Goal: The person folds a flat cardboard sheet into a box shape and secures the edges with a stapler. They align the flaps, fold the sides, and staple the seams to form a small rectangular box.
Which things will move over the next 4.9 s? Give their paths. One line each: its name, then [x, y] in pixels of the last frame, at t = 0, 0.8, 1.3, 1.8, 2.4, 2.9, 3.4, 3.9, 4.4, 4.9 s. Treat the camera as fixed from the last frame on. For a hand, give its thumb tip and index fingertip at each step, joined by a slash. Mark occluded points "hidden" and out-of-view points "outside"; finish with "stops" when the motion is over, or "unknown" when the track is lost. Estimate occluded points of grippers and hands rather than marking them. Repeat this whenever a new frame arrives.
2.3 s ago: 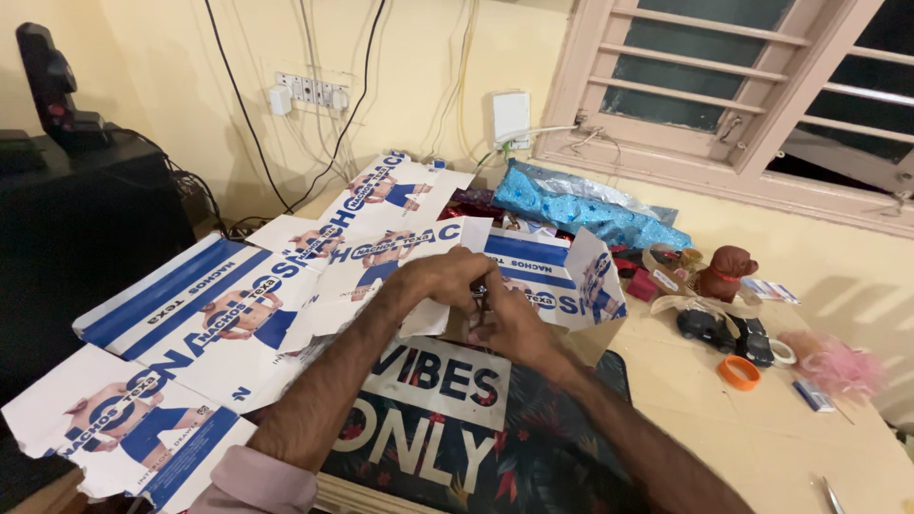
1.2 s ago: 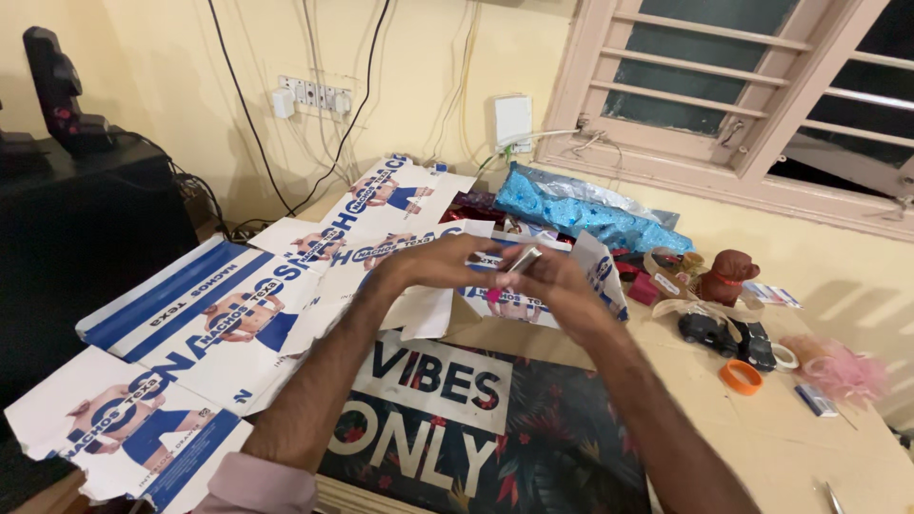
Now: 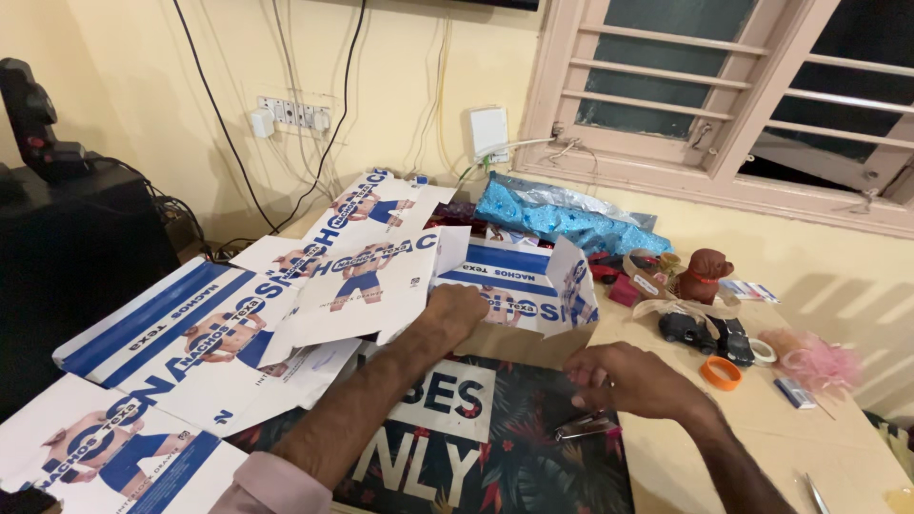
brown cardboard box with printed inside: [471, 293] [470, 294] [469, 287] [467, 268] [507, 247] [511, 248] [523, 258] stops
left hand: [468, 315]/[471, 315] [382, 272]/[355, 279] [389, 319]/[387, 328] [418, 269]/[366, 227] [461, 267]/[445, 223] [451, 296]/[445, 250] [442, 304]/[444, 260] [440, 306]/[445, 260] [447, 316]/[445, 259] [461, 321]/[442, 265]
right hand: [578, 399]/[568, 369] [567, 340]/[566, 331] [556, 343]/[555, 335] [553, 317]/[547, 311] [481, 290]/[470, 254] [495, 275]/[488, 255] [502, 297]/[501, 273] [503, 295]/[500, 275] [501, 294]/[498, 277] [490, 303]/[490, 284]

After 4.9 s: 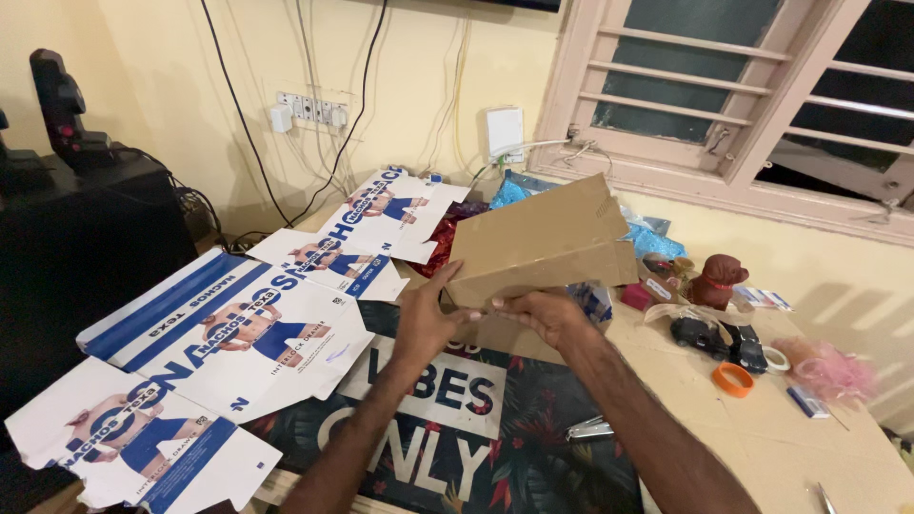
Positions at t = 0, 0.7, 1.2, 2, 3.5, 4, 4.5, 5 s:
brown cardboard box with printed inside: [538, 261] [544, 264] [544, 265] [540, 269] [534, 282] [536, 287] [533, 294] [534, 296]
left hand: [473, 318]/[456, 262] [470, 304]/[462, 307] [466, 306]/[457, 310] [459, 308]/[448, 307] [461, 309]/[438, 305] [458, 311]/[437, 304] stops
right hand: [502, 302]/[502, 283] [505, 304]/[511, 294] [506, 307]/[509, 300] [504, 323]/[505, 314] [613, 313]/[614, 297] [608, 347]/[596, 319] [615, 347]/[620, 338] [608, 346]/[619, 344]

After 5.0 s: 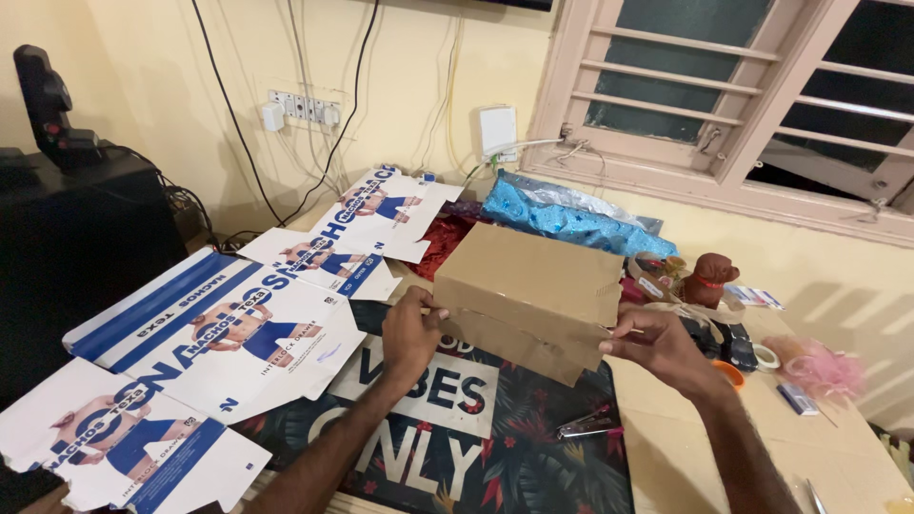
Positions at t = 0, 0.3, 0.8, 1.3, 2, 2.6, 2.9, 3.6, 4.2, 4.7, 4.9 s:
left hand: [446, 309]/[429, 303] [444, 311]/[433, 293] [443, 311]/[436, 298] [466, 328]/[429, 270] [444, 307]/[431, 305] [440, 304]/[431, 296] [439, 300]/[432, 301] [443, 306]/[437, 316] [458, 317]/[442, 307] [458, 317]/[437, 297] [463, 317]/[434, 285]
right hand: [600, 346]/[611, 344] [603, 343]/[616, 325] [601, 339]/[602, 312] [594, 336]/[596, 325] [602, 322]/[599, 319] [599, 336]/[602, 327] [599, 333]/[600, 327] stops

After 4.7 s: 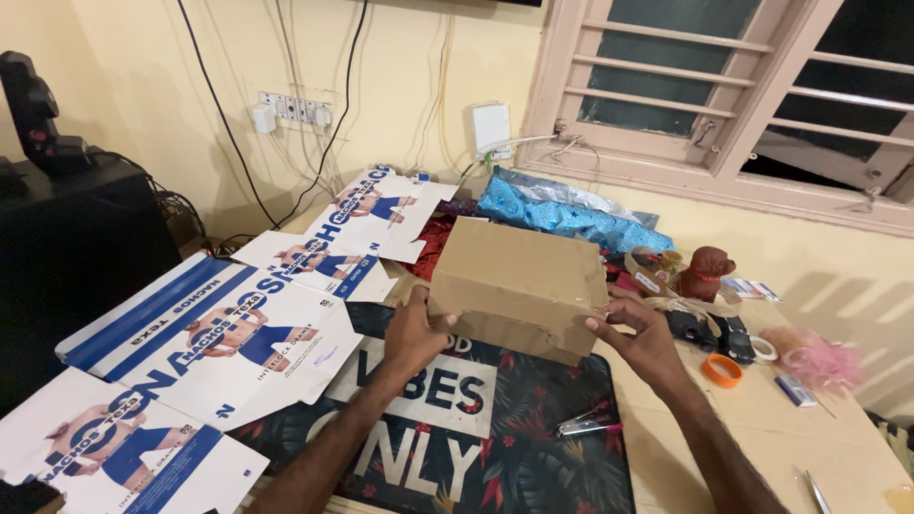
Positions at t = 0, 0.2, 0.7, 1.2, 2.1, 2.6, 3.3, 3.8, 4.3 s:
left hand: [453, 318]/[432, 298] [458, 318]/[428, 286] [456, 313]/[426, 301] [472, 295]/[434, 273] [556, 335]/[570, 296] stops
right hand: [593, 326]/[600, 322] [590, 326]/[598, 317] [582, 338]/[593, 297] [590, 326]/[605, 309] [570, 352]/[579, 334] [583, 337]/[596, 340] [585, 332]/[588, 326] [581, 333]/[588, 326] [578, 324]/[587, 322]

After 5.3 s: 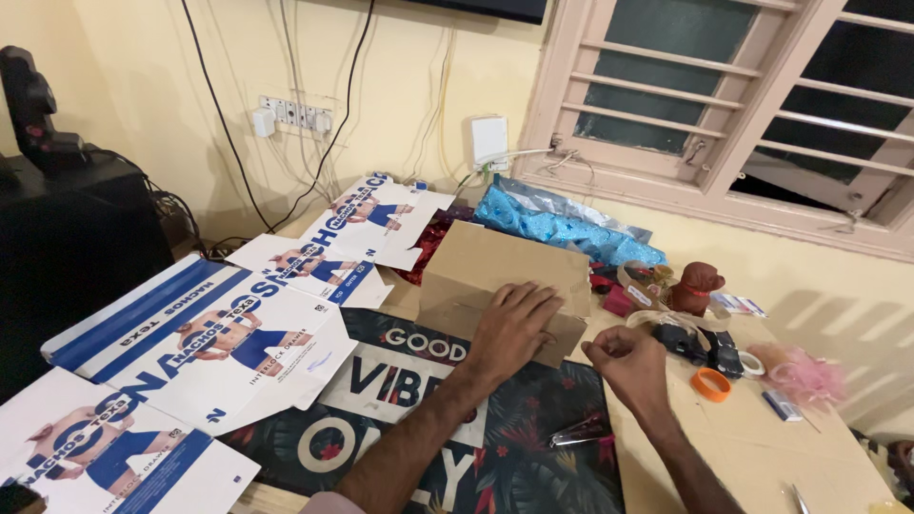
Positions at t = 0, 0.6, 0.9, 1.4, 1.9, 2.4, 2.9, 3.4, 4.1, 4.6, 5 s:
left hand: [550, 339]/[559, 298] [550, 338]/[559, 298] [548, 336]/[558, 297] [549, 334]/[558, 298] [543, 329]/[558, 296] [542, 325]/[561, 297] [524, 320]/[539, 283] [517, 323]/[527, 280] [518, 320]/[529, 283] [503, 320]/[516, 305] [507, 325]/[518, 313]
right hand: [586, 347]/[593, 351] [571, 343]/[575, 341] [573, 343]/[576, 340] [573, 342]/[575, 337] [574, 336]/[574, 334] [580, 333]/[581, 339] [582, 349]/[586, 342] [581, 333]/[585, 331] [578, 332]/[587, 333] [573, 337]/[578, 333] [572, 336]/[576, 334]

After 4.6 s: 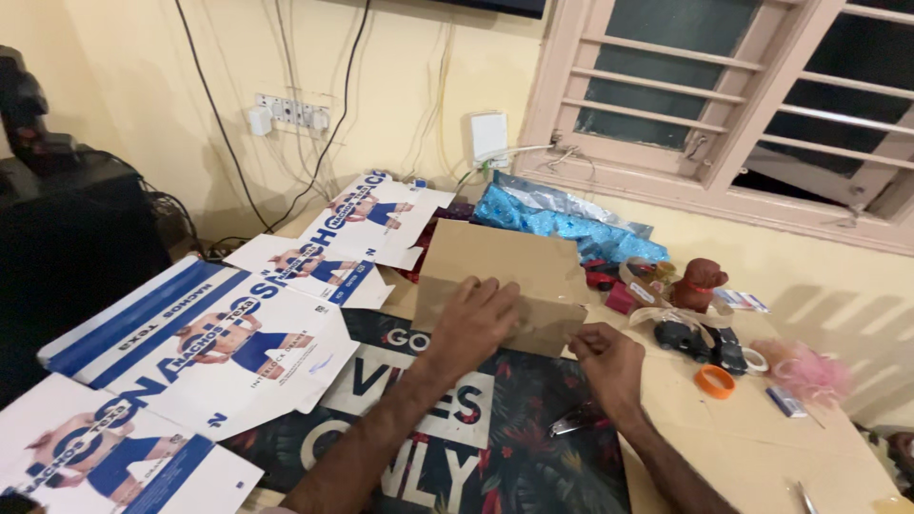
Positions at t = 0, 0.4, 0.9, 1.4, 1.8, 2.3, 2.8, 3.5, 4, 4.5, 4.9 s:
left hand: [502, 320]/[514, 304] [506, 324]/[516, 312] [496, 322]/[512, 315] [508, 323]/[515, 314] [493, 304]/[485, 281] [421, 260]/[418, 253] [434, 313]/[404, 231] [433, 313]/[433, 239] [432, 315]/[434, 237] [449, 314]/[436, 239] [448, 307]/[443, 243]
right hand: [571, 336]/[576, 331] [571, 334]/[574, 332] [564, 341]/[562, 338] [557, 334]/[558, 328] [561, 338]/[564, 334] [568, 334]/[570, 332] [582, 321]/[580, 317] [580, 304]/[586, 299] [576, 306]/[585, 303] [573, 307]/[582, 304] [569, 312]/[576, 307]

